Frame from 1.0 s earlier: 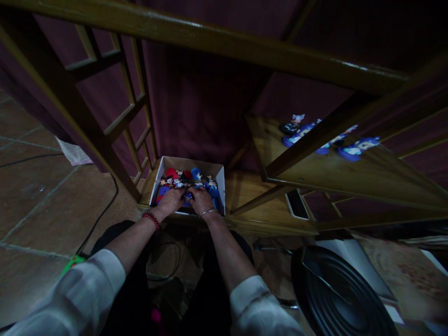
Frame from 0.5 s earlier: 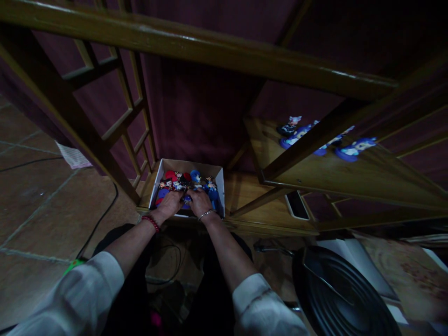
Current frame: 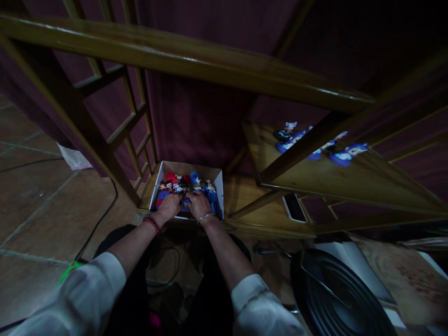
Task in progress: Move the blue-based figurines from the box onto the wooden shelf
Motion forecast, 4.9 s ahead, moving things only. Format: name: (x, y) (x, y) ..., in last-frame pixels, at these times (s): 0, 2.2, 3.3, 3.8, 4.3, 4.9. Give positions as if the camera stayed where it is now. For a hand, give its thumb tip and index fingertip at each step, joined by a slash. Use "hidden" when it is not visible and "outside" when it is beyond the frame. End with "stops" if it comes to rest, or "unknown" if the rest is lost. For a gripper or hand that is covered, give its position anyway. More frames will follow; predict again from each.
small white figurine on a blue base: (186, 202) (227, 225) (291, 254) (320, 253) (368, 266) (408, 248)
right hand: (190, 202)/(185, 199) (230, 227)/(227, 212) (294, 257)/(288, 237) (324, 260)/(320, 237) unknown

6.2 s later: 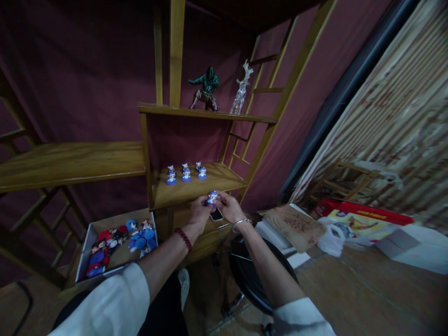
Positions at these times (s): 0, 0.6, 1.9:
small white figurine on a blue base: (212, 199) (212, 195) (218, 183)
left hand: (214, 207)/(214, 198) (215, 203)/(215, 196) (213, 193)/(216, 187)
right hand: (213, 201)/(211, 193) (213, 198)/(210, 195) (216, 184)/(216, 182)

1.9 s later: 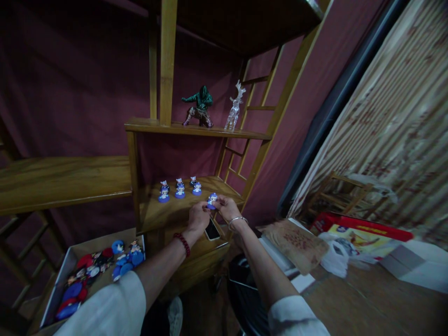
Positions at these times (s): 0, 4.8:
left hand: (207, 212)/(210, 205) (210, 203)/(211, 202)

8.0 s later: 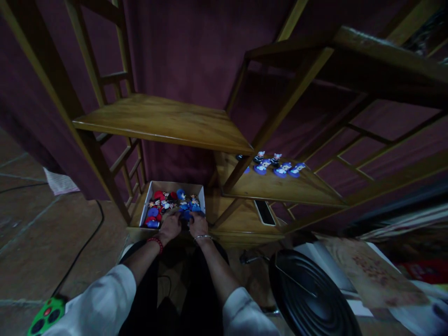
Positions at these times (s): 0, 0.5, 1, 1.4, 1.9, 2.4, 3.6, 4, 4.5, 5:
left hand: (178, 222)/(182, 214) (177, 220)/(181, 210) (178, 221)/(181, 209) stops
right hand: (192, 220)/(189, 213) (187, 212)/(186, 208) (187, 212)/(183, 205) (187, 208)/(183, 202) (188, 207)/(183, 201) (187, 209)/(183, 203) (186, 219)/(184, 211) (186, 215)/(184, 207) (191, 215)/(188, 213) (189, 224)/(187, 221)

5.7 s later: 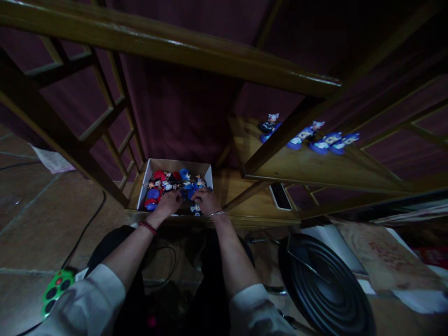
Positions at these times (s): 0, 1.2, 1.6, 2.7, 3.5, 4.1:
small white and dark blue figurine: (195, 208) (193, 204) (190, 199) (205, 186) (204, 190) (191, 196)
left hand: (181, 199)/(182, 200) (187, 206)/(187, 204) (188, 202)/(188, 202) (194, 201)/(199, 200) (190, 202)/(197, 200) (165, 194)/(170, 192)
right hand: (197, 200)/(191, 200) (199, 196)/(194, 194) (192, 198)/(191, 193) (206, 187)/(205, 182) (202, 188)/(200, 183) (193, 196)/(190, 191)

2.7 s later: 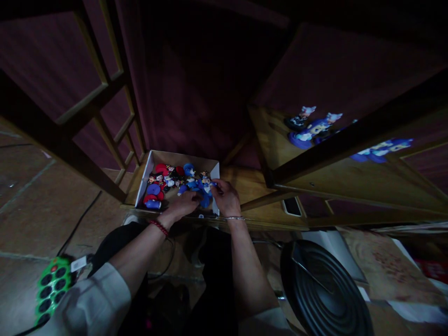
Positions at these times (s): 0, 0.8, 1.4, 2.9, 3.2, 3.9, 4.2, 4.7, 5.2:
small white and dark blue figurine: (213, 187) (211, 191) (196, 196) (197, 204) (198, 205) (196, 203) (194, 203) (193, 202) (194, 199)
round purple-blue figurine base: hidden hidden hidden hidden hidden hidden (163, 193) (169, 195) (178, 204)
left hand: (199, 201)/(204, 200) (194, 203)/(201, 201) (167, 193)/(172, 190) (160, 187)/(160, 189) unknown
right hand: (214, 187)/(212, 182) (209, 189)/(206, 182) (197, 196)/(195, 190) (197, 206)/(193, 198) (196, 208)/(193, 200) (194, 207)/(192, 200) (194, 204)/(192, 199) (194, 203)/(192, 198) (195, 200)/(192, 194)

